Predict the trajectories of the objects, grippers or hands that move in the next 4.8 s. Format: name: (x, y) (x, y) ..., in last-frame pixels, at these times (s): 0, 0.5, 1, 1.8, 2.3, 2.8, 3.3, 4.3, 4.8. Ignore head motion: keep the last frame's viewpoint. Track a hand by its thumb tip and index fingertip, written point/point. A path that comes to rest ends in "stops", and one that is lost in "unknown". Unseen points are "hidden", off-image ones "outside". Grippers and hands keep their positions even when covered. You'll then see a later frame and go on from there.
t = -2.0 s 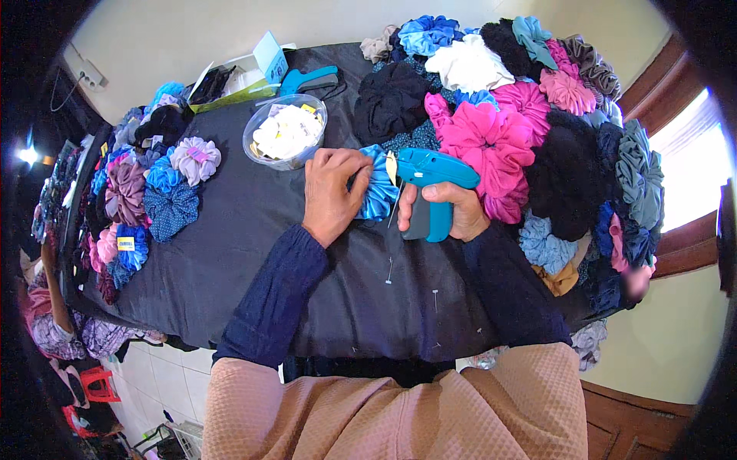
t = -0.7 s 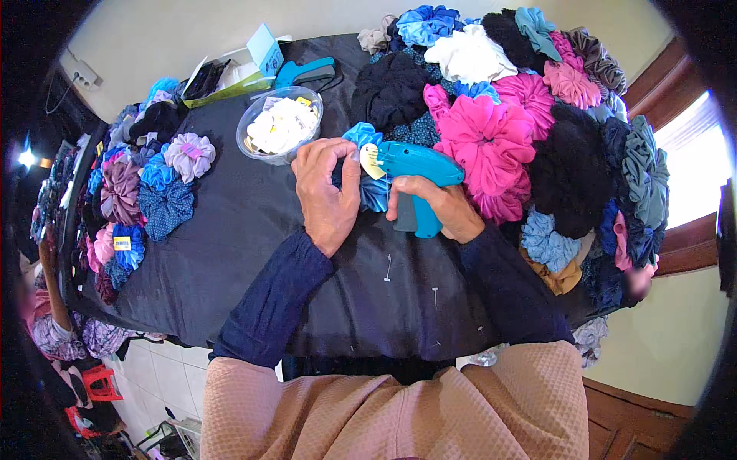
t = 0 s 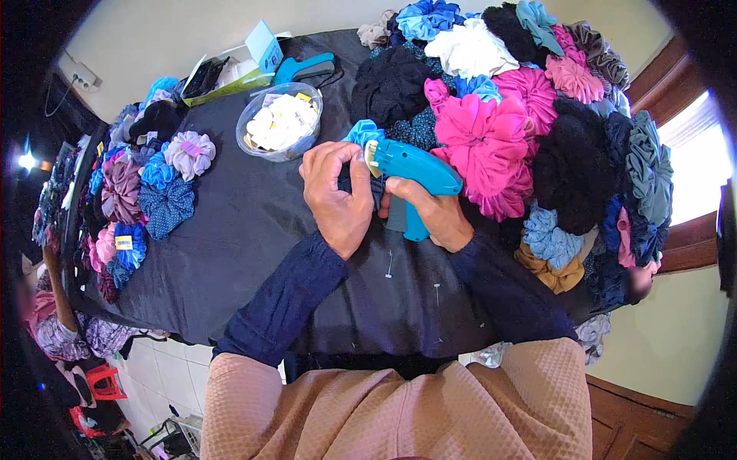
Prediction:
bright blue satin scrunchie: (365, 159) (367, 155) (372, 150) (369, 157) (370, 155) (362, 172) (352, 177) (355, 177) (358, 181)
left hand: (357, 156)/(356, 151) (363, 157)/(360, 153) (372, 154)/(365, 142) (368, 162)/(368, 148) (367, 157)/(369, 143) (374, 165)/(371, 146) (366, 164)/(367, 144) (371, 167)/(375, 142) (371, 168)/(375, 142)
right hand: (390, 181)/(377, 170) (390, 180)/(376, 169) (402, 174)/(381, 162) (395, 181)/(380, 169) (400, 177)/(380, 165) (398, 178)/(386, 165) (391, 173)/(383, 160) (395, 168)/(386, 159) (394, 166)/(386, 165)

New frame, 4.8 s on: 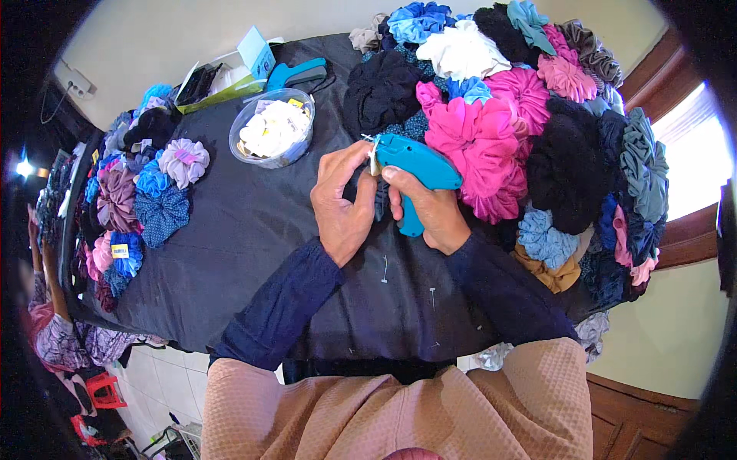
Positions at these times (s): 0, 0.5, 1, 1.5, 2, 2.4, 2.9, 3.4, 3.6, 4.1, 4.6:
teal tagging gun: (418, 166) (415, 166) (434, 157) stops
bright blue satin scrunchie: (351, 186) (347, 183) (351, 173) (356, 181) (345, 185) (195, 151) (184, 166) (188, 167) (182, 180) stops
white heart-shaped tag: (374, 159) (365, 156) (327, 143) (337, 149) (320, 151) (154, 146) (209, 159) stops
thin plastic fastener spine: hidden hidden (388, 174) (387, 171) (386, 171) (383, 176) (383, 177) (382, 177) (381, 175) (378, 169) (375, 163)
left hand: (365, 173)/(368, 147) (367, 165)/(366, 142) (327, 149)/(336, 148) (338, 151)/(344, 150) (321, 149)/(330, 146) (171, 137)/(171, 127) (198, 162)/(187, 141) (187, 155)/(171, 134) (229, 137)/(222, 108) (377, 166)/(378, 152) (358, 140)/(359, 124)
right hand: (387, 171)/(380, 169) (387, 173)/(376, 164) (410, 156)/(399, 157) (409, 154)/(399, 160) (408, 154)/(398, 161) (407, 153)/(398, 163) (408, 155)/(399, 162) (405, 155)/(396, 158) (406, 155)/(396, 159) (412, 154)/(400, 167) (412, 153)/(399, 165)

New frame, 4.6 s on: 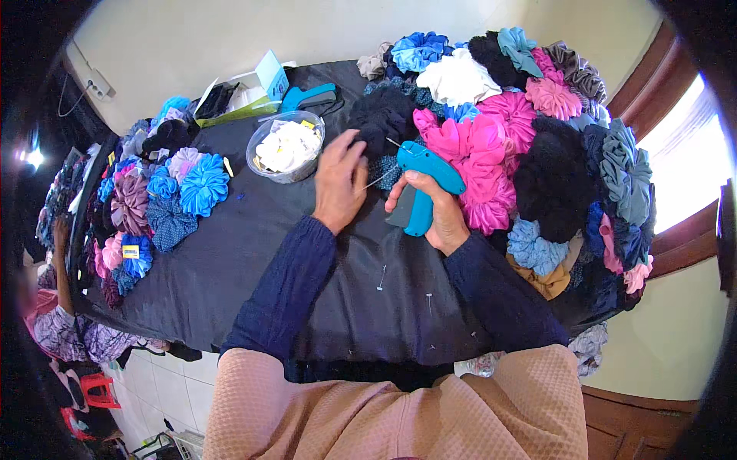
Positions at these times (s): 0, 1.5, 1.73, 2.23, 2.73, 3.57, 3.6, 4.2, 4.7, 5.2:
black scrunchie: (382, 120) (362, 199) stops
white heart-shaped tag: hidden (276, 152) (273, 158) (356, 162) (353, 158) (348, 159) (348, 159) (352, 157) (358, 159) (363, 160)
left hand: (363, 160)/(364, 145) (285, 158)/(271, 147) (282, 156)/(277, 149) (345, 164)/(350, 145) (357, 165)/(348, 146) (354, 161)/(351, 158) (354, 160)/(351, 158) (347, 164)/(345, 148) (357, 162)/(354, 154) (362, 163)/(360, 158)
right hand: (410, 172)/(399, 183) (410, 173)/(398, 187) (409, 173)/(398, 187) (408, 175)/(396, 184) (396, 183)/(388, 180) stops

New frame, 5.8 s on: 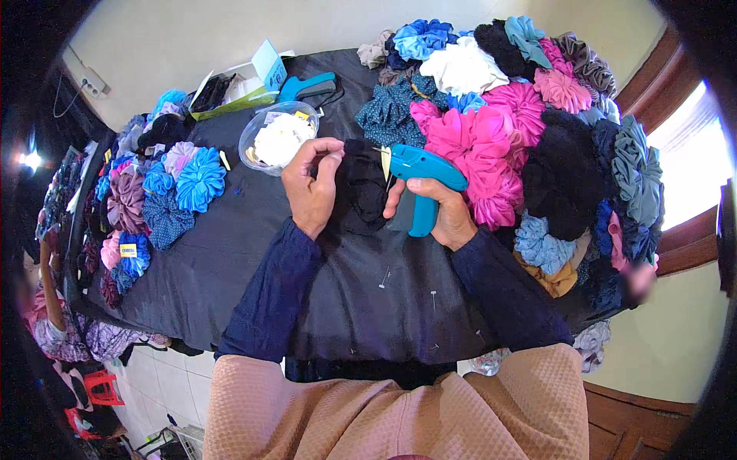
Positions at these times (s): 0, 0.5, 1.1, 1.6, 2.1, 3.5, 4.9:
left hand: (338, 155)/(342, 147) (357, 163)/(356, 155) (348, 152)/(344, 148) (357, 157)/(354, 152) (368, 168)/(368, 160) (379, 171)/(379, 154) (385, 177)/(381, 150)
right hand: (413, 181)/(390, 174) (411, 180)/(390, 174) (395, 180)/(382, 172) stops

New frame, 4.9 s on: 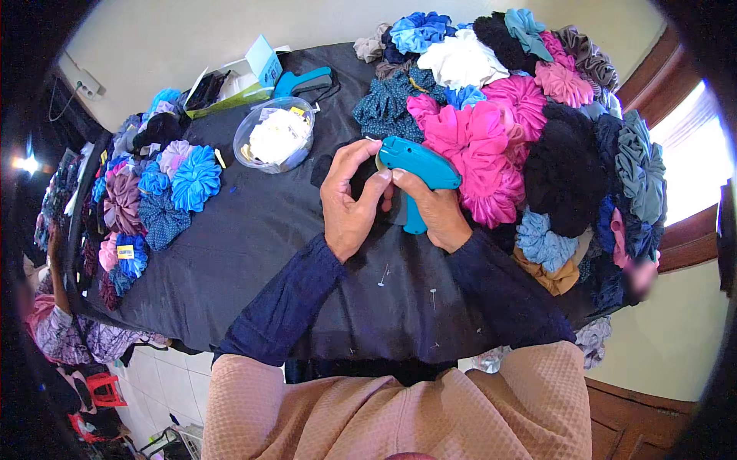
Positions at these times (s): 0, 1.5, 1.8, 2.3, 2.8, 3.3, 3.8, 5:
teal tagging gun: (420, 168) (430, 162) (428, 161) (426, 162) (426, 162) (427, 165) (446, 154) (450, 152)
black scrunchie: (357, 179) (357, 189) (335, 183) (174, 175) (166, 164) (171, 160) stops
white heart-shaped tag: (380, 161) (349, 143) (316, 129) (219, 129) (180, 133) (182, 127) stops
thin plastic fastener spine: hidden (393, 170) (378, 177) (371, 204) (370, 205) (367, 209) (387, 189) hidden
left hand: (382, 172)/(378, 145) (333, 146)/(336, 141) (287, 136)/(293, 130) (191, 145)/(160, 137) (199, 150)/(189, 134) (197, 139)/(191, 133) (370, 204)/(379, 196) (360, 169)/(363, 164)
right hand: (394, 172)/(384, 164) (410, 159)/(402, 172) (407, 159)/(400, 172) (408, 162)/(400, 171) (407, 163)/(399, 170) (410, 166)/(394, 171) (428, 149)/(412, 155) (432, 150)/(419, 162)

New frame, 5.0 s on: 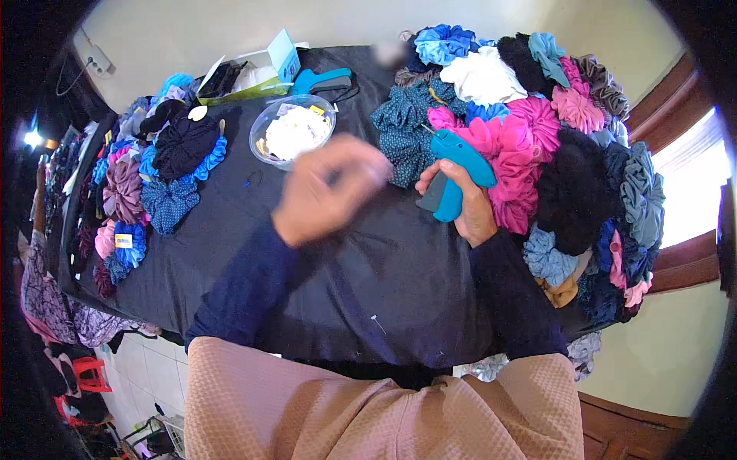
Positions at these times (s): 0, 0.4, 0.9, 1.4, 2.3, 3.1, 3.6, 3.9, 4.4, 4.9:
teal tagging gun: (462, 164) (454, 165) (456, 162) (454, 161) (450, 160) (451, 162) (443, 168) (436, 170) stops
clear plastic fastener strip: hidden hidden hidden hidden (234, 89) (357, 127) (371, 186) (374, 180) (373, 177) (377, 173)
left hand: (376, 176)/(379, 171) (245, 102)/(241, 88) (253, 96)/(240, 96) (244, 101)/(232, 98) (235, 79)/(235, 90) (327, 144)/(354, 132) (376, 181)/(378, 157) (370, 167)/(380, 151) (362, 160)/(377, 145) (370, 176)/(388, 157)

